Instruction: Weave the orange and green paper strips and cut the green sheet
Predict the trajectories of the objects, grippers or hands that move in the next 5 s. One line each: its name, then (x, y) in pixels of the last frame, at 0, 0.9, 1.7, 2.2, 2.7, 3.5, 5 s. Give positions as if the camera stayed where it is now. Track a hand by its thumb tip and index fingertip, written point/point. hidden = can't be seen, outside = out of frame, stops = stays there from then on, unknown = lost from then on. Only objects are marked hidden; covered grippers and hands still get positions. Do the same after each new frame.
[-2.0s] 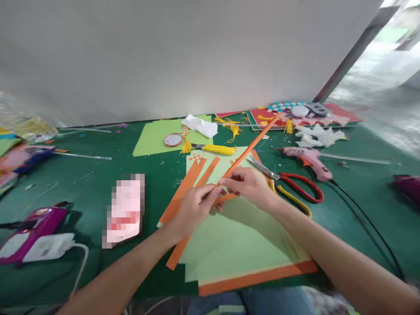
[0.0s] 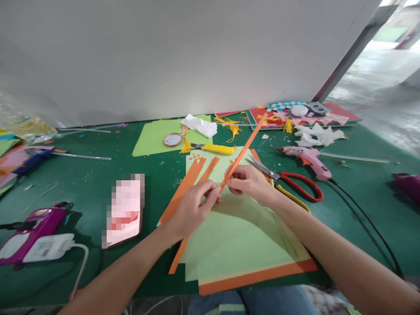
narrow folded orange paper strip: (240, 156) (242, 152) (244, 151) (246, 153) (241, 155) (234, 172) (220, 186)
right hand: (230, 184)/(232, 188) (218, 183)/(227, 192) (218, 185)/(227, 193) (219, 187)/(228, 193) (226, 180)/(233, 185) (227, 189)/(228, 192) (223, 183)/(230, 190)

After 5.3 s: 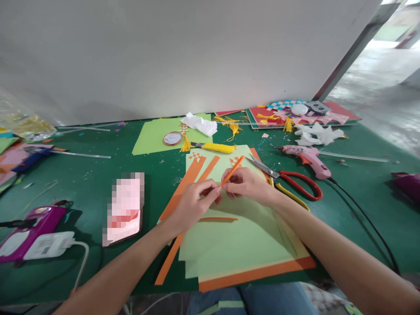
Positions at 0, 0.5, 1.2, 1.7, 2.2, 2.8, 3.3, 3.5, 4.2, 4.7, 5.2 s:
narrow folded orange paper strip: (220, 186) (221, 185) (202, 213) (201, 211) (203, 208) (204, 206) (204, 208) (212, 201) (227, 176) (236, 167) (248, 158)
right hand: (224, 189)/(225, 193) (233, 176)/(237, 181) (220, 186)/(228, 191) (221, 188)/(225, 191) (224, 192)/(225, 194) (237, 178)/(239, 179) (223, 183)/(230, 187) (226, 177)/(234, 184) (231, 167)/(243, 180) (232, 168)/(241, 180) (231, 171)/(240, 181)

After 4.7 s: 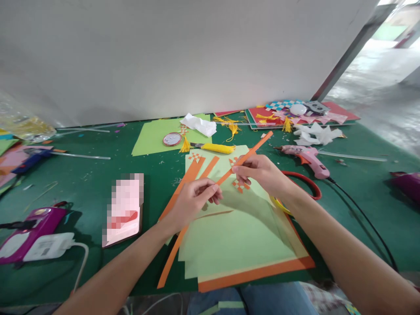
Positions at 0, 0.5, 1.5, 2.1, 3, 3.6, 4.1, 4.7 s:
narrow folded orange paper strip: (235, 167) (247, 159) (242, 160) (235, 200) stops
wide orange paper strip: (184, 230) (184, 230) (184, 230) (187, 227) (204, 204) (211, 209) (214, 214) (220, 213)
left hand: (219, 185)/(220, 198) (219, 186)/(220, 198) (233, 216)/(229, 207) (223, 186)/(219, 189) (221, 184)/(223, 193) (223, 187)/(223, 198) (226, 194)/(221, 202) (226, 201)/(216, 203)
right hand: (231, 168)/(240, 180) (230, 171)/(239, 181) (230, 184)/(243, 190) (224, 188)/(233, 192) (220, 186)/(224, 189) (219, 178)/(223, 184) (221, 176)/(225, 182) (224, 172)/(228, 183)

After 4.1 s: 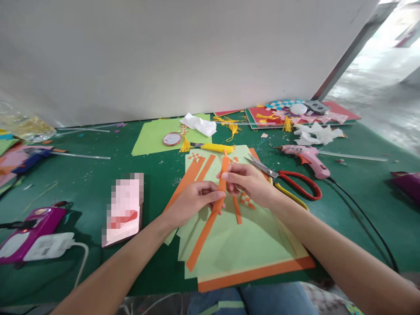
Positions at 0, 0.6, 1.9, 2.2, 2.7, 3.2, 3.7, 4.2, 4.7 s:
wide orange paper strip: (213, 214) (220, 213) (210, 207) (212, 204) (215, 205) (213, 210) (206, 211) (215, 216) (206, 220)
left hand: (226, 194)/(221, 202) (226, 201)/(215, 203) (221, 188)/(210, 198) (222, 187)/(211, 198) (228, 197)/(220, 205) (223, 188)/(226, 200) (223, 188)/(220, 199) (227, 193)/(232, 197) (227, 194)/(227, 205)
right hand: (221, 176)/(224, 182) (224, 172)/(228, 183) (220, 188)/(219, 187) (221, 179)/(230, 193) (227, 179)/(223, 182) (223, 185)/(226, 187) (218, 193)/(221, 192) (218, 180)/(225, 184) (215, 182)/(225, 187)

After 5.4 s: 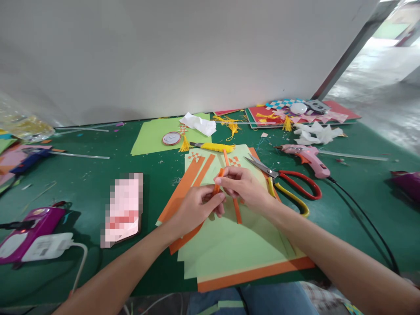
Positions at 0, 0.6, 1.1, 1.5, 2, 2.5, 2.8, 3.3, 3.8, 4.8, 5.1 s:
wide orange paper strip: (200, 223) (193, 229) (189, 232) (186, 235) (184, 235) (185, 235) (181, 239) (219, 184) (218, 186) stops

